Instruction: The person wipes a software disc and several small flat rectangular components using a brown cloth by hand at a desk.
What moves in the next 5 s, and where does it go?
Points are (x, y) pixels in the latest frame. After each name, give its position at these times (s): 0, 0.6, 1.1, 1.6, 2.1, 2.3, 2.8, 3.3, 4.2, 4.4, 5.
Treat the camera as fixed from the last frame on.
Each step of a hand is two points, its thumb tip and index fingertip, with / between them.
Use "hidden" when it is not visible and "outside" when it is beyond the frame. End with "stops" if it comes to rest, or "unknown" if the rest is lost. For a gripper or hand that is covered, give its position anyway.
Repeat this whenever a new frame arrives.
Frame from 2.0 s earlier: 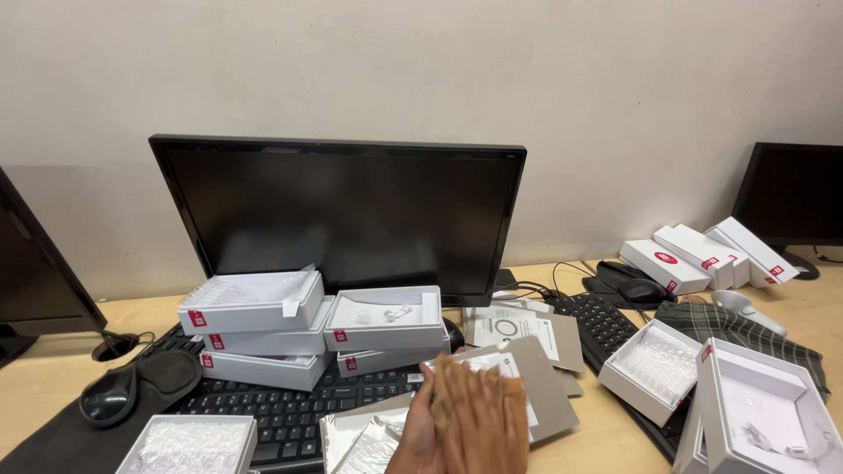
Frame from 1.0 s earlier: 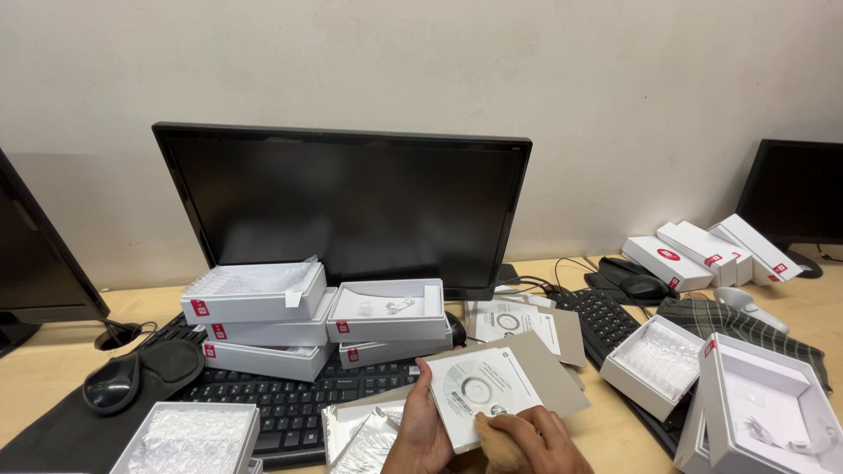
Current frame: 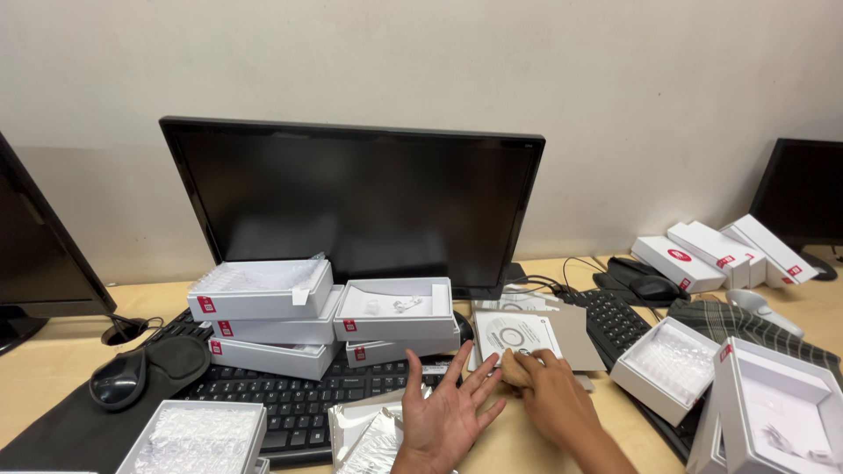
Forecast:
brown cloth: (514, 369) (475, 462) (492, 441) (535, 421) (593, 411) (592, 414) (591, 407) (566, 364) (517, 430) (499, 433) (509, 431)
software disc pack with cardboard backing: (533, 340) (555, 356) stops
software disc pack with cardboard backing: (375, 446) (375, 446) (429, 462) (471, 436) (523, 417) (524, 425) (520, 417) (494, 411) (518, 454) (511, 453) (512, 458)
left hand: (405, 352)/(473, 343) (393, 353)/(472, 349) (434, 328)/(449, 321) (378, 352)/(390, 345) (425, 365)/(421, 358) (441, 366)/(446, 350) (448, 351)/(485, 353) (432, 365)/(466, 365) (424, 368)/(481, 369) (411, 365)/(478, 367) (404, 368)/(470, 360)
right hand: (529, 389)/(517, 350) outside/(498, 463) (461, 465)/(487, 446) (501, 428)/(518, 405) (564, 405)/(564, 417) (568, 413)/(563, 430) (557, 407)/(567, 391) (537, 363)/(582, 336) (436, 431)/(453, 388) (437, 466)/(431, 429) (436, 449)/(433, 401)

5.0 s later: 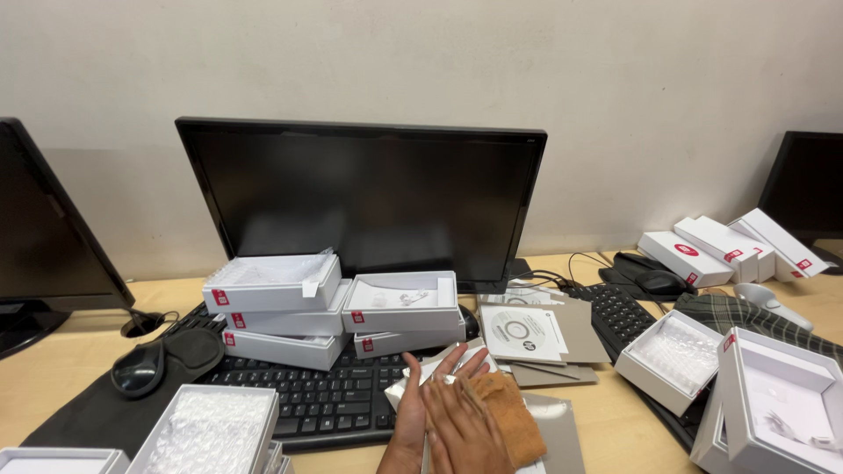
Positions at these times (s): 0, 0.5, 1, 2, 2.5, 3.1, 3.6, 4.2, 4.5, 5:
brown cloth: (506, 416) (513, 400) (512, 429) (588, 440) (512, 411) (531, 441) (520, 425) (585, 434) (511, 434) (521, 407)
left hand: (404, 355)/(468, 348) (406, 349)/(470, 345) (426, 351)/(469, 348) (423, 356)/(465, 347) (406, 351)/(465, 348) (426, 353)/(470, 342) (421, 356)/(471, 349) (425, 358)/(465, 347) (415, 353)/(468, 346) (400, 355)/(464, 348)
right hand: (436, 434)/(432, 388) (434, 405)/(443, 356) (444, 460)/(443, 411) (502, 408)/(534, 377) (441, 415)/(448, 367) (463, 453)/(465, 409) (436, 420)/(444, 371) (500, 404)/(531, 370) (434, 429)/(448, 378) (453, 402)/(453, 359)

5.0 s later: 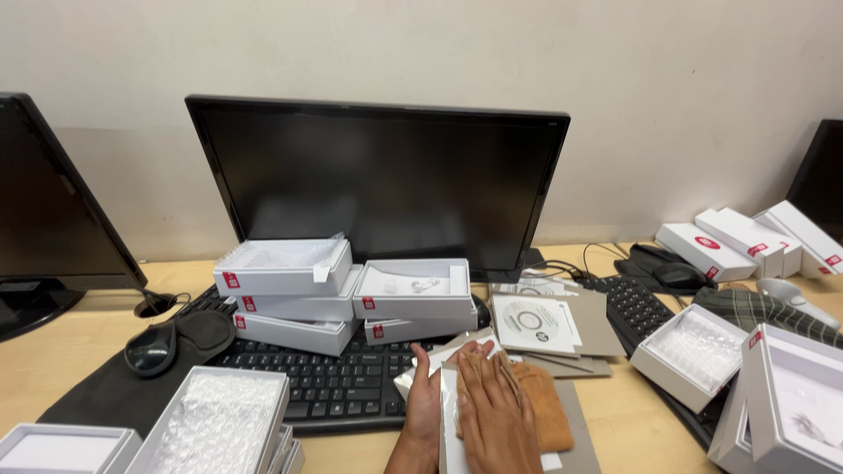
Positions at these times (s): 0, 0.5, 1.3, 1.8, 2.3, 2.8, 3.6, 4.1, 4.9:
brown cloth: (537, 406) (516, 410) (524, 414) (616, 434) (531, 415) (524, 426) (532, 420) (543, 405) (602, 433)
left hand: (413, 347)/(479, 342) (416, 344)/(481, 341) (435, 348)/(491, 345) (443, 352)/(487, 345) (424, 351)/(485, 346) (448, 351)/(483, 337) (439, 353)/(474, 337) (435, 352)/(492, 351) (428, 357)/(485, 349)
right hand: (466, 397)/(466, 354) (441, 429)/(440, 381) (451, 423)/(461, 375) (540, 421)/(559, 383) (457, 427)/(456, 384) (459, 452)/(462, 402) (470, 436)/(455, 408) (473, 405)/(481, 368) (524, 413)/(549, 380)

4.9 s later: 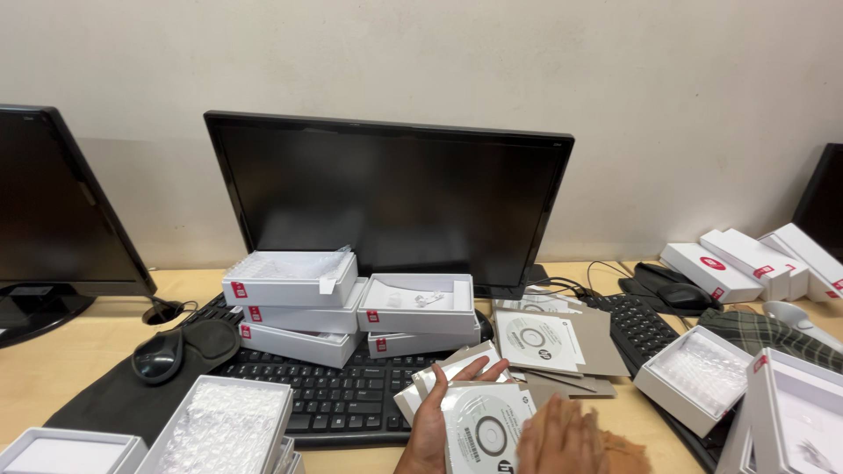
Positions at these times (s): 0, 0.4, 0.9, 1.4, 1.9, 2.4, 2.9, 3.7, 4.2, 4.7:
brown cloth: (606, 448) (522, 419) (525, 433) (546, 428) (594, 437) (532, 420) (600, 432) (607, 457) (530, 422) (523, 425)
software disc pack with cardboard backing: (508, 429) (525, 433) (524, 430) (530, 431) (516, 432) (526, 431) (519, 435) (522, 431) (532, 428) (530, 432)
left hand: (434, 365)/(490, 359) (418, 364)/(493, 363) (439, 360)/(494, 361) (440, 362)/(508, 368) (454, 377)/(508, 371) (444, 375)/(504, 373) (449, 382)/(504, 373) (450, 380)/(507, 372) (439, 365)/(504, 368) (425, 368)/(506, 379)
right hand: (528, 425)/(553, 393) (445, 433)/(447, 385) (454, 460)/(452, 429) (474, 422)/(481, 382) (525, 413)/(553, 373) (455, 443)/(452, 393) (532, 395)/(552, 361) (524, 417)/(534, 383) (455, 440)/(453, 399) (455, 456)/(447, 416)

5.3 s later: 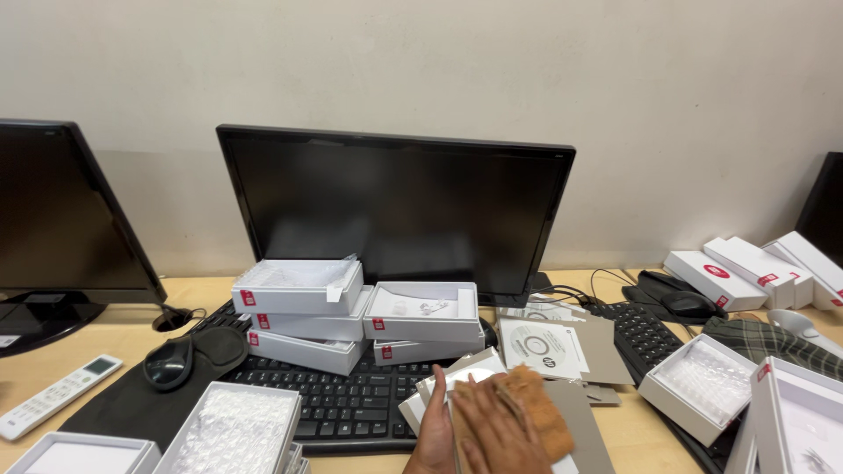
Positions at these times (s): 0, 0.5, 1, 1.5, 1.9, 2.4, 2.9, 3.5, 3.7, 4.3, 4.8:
brown cloth: (535, 411) (530, 424) (585, 423) (573, 428) (522, 432) (577, 435) (557, 449) (527, 427) (557, 420) (565, 457) (559, 416)
software disc pack with cardboard backing: (529, 429) (531, 431) (518, 433) (516, 435) (521, 426) (508, 426) (514, 428) stops
left hand: (432, 369)/(490, 372) (436, 367)/(505, 375) (439, 370)/(509, 379) (440, 372)/(501, 377) (437, 375)/(477, 358) (438, 369)/(485, 356) (437, 374)/(481, 357) (438, 375)/(482, 357) (443, 375)/(486, 359) (444, 379)/(486, 362) (418, 371)/(489, 370)
right hand: (466, 438)/(462, 389) (457, 446)/(456, 398) (521, 411)/(535, 371) (505, 403)/(526, 365) (452, 447)/(452, 412) (520, 410)/(530, 380) (496, 451)/(480, 433) (455, 441)/(461, 392) (487, 412)/(495, 365) (485, 435)/(498, 392) (482, 413)/(498, 365)

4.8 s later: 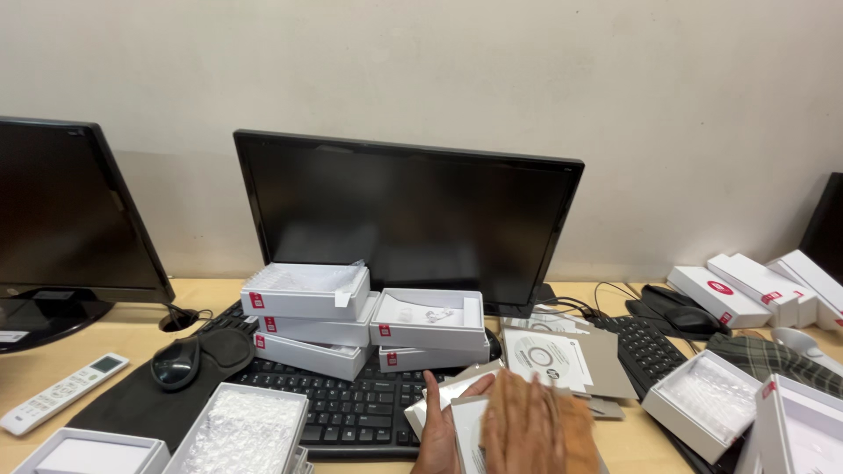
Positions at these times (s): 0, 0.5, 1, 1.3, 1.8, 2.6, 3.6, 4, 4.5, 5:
brown cloth: (564, 423) (530, 448) (581, 433) (537, 430) (624, 445) (580, 435) (584, 458) (539, 460) (593, 389) (530, 372)
software disc pack with cardboard backing: (520, 435) (526, 430) (518, 434) (532, 430) (524, 427) (521, 432) (522, 431) (526, 428) (542, 414) (541, 408)
left hand: (425, 376)/(494, 376) (424, 375)/(492, 375) (438, 382)/(496, 379) (439, 382)/(495, 379) (441, 374)/(500, 374) (439, 379)/(496, 380) (441, 381)/(492, 380) (436, 386)/(486, 375) (517, 395)/(531, 404) (508, 411)/(504, 376)
right hand: (487, 418)/(503, 371) (464, 457)/(458, 420) (512, 420)/(526, 376) (469, 437)/(475, 387) (556, 419)/(580, 379) (505, 420)/(521, 388) (520, 443)/(533, 420) (532, 448)/(527, 417) (598, 404)/(565, 370) (536, 409)/(504, 356)

